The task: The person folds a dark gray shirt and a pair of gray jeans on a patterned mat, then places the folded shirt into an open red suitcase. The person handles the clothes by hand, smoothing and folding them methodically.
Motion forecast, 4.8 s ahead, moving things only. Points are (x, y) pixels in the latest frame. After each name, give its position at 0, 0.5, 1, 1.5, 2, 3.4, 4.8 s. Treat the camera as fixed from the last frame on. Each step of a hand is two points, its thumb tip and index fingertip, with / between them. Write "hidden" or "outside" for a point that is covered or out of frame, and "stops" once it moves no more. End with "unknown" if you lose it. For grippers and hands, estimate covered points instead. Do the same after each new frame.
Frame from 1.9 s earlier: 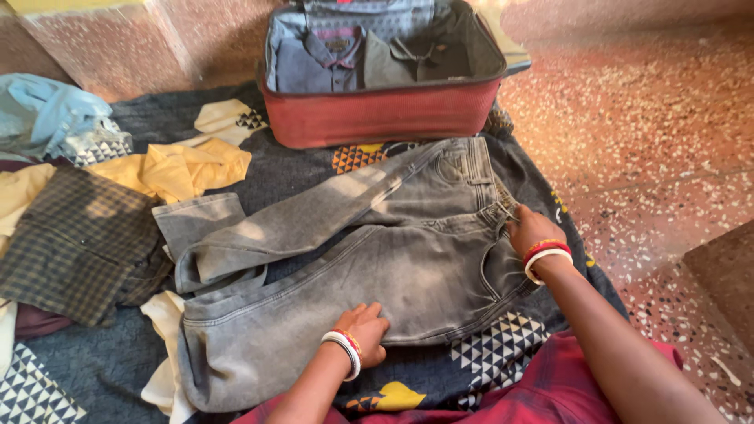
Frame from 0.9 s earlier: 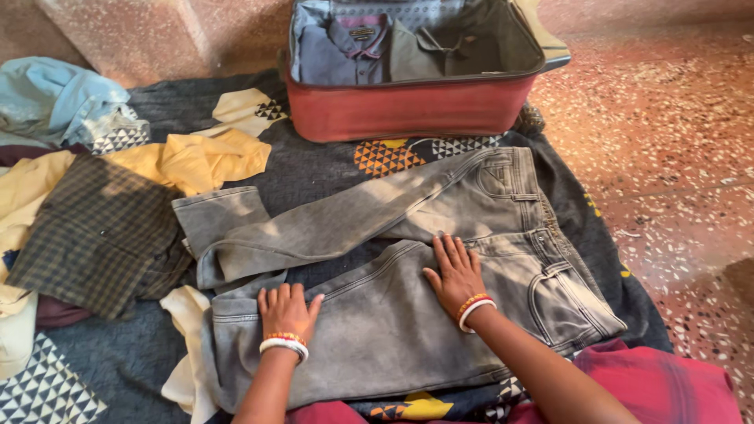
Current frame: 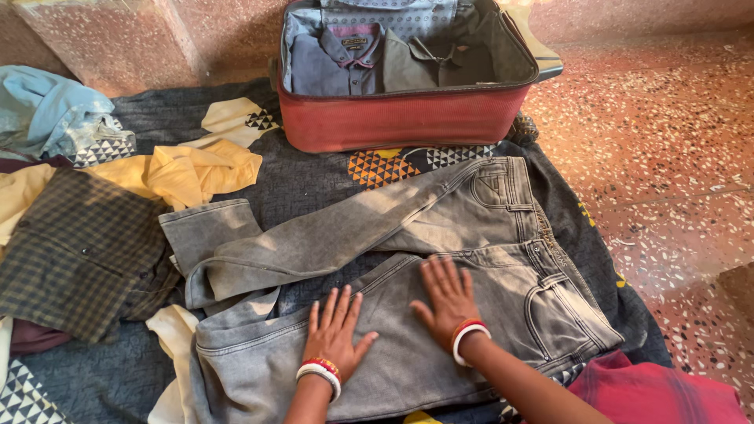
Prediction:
gray jeans: (398, 269) (393, 272) (394, 273) (374, 256) (387, 268) (379, 270) (391, 289)
left hand: (374, 333)/(357, 293) (277, 300)/(253, 258) (215, 308)/(189, 288) (88, 164)/(77, 170) (234, 240)/(222, 235) (206, 252)/(168, 251) (52, 376)/(25, 378)
right hand: (412, 302)/(425, 259) (430, 273)/(444, 240) (353, 270)/(344, 254) (370, 149)/(380, 155) (361, 246)/(357, 217) (340, 283)/(342, 253) (348, 347)/(343, 308)

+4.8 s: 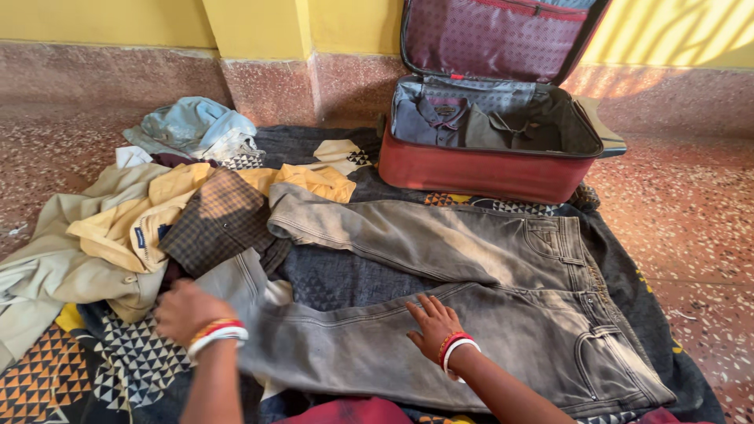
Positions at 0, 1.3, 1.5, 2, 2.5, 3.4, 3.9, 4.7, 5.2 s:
gray jeans: (454, 289) (463, 281) (466, 282) (459, 277) (465, 273) (450, 275) (444, 275) (446, 278) (444, 270)
left hand: (202, 299)/(185, 295) (438, 266)/(430, 252) (461, 263)/(446, 251) (455, 270)/(440, 248) (451, 267)/(441, 245) (446, 254)/(429, 230) (425, 252)/(409, 230) (290, 225)/(271, 234) (295, 182)/(286, 175)
right hand: (409, 334)/(408, 301) (544, 279)/(550, 261) (565, 274)/(587, 264) (561, 262)/(583, 251) (502, 258)/(502, 240) (462, 229)/(464, 211) (428, 234)/(432, 215) stops

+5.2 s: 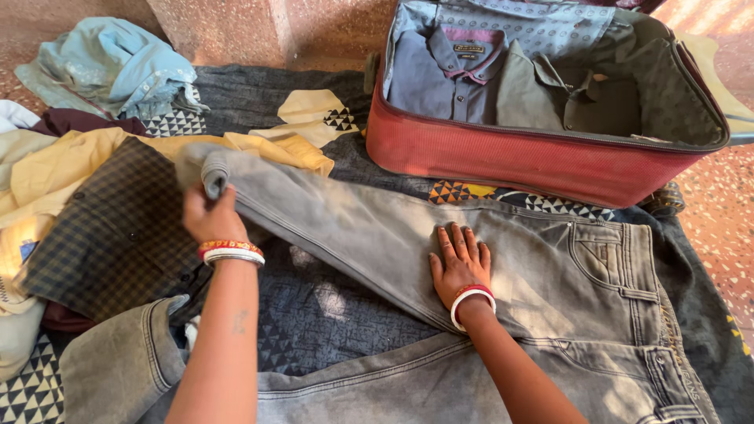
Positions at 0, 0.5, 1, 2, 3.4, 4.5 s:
gray jeans: (454, 327) (459, 328) (456, 329) (461, 327) (478, 325) (473, 322)
left hand: (231, 180)/(214, 171) (336, 222)/(323, 202) (352, 231)/(325, 203) (421, 231)/(412, 201) (434, 235)/(417, 203) (432, 255)/(415, 222)
right hand: (433, 256)/(443, 226) (432, 254)/(442, 225) (432, 254)/(444, 223) (439, 253)/(450, 225) (561, 225)/(573, 198) (533, 244)/(545, 215)

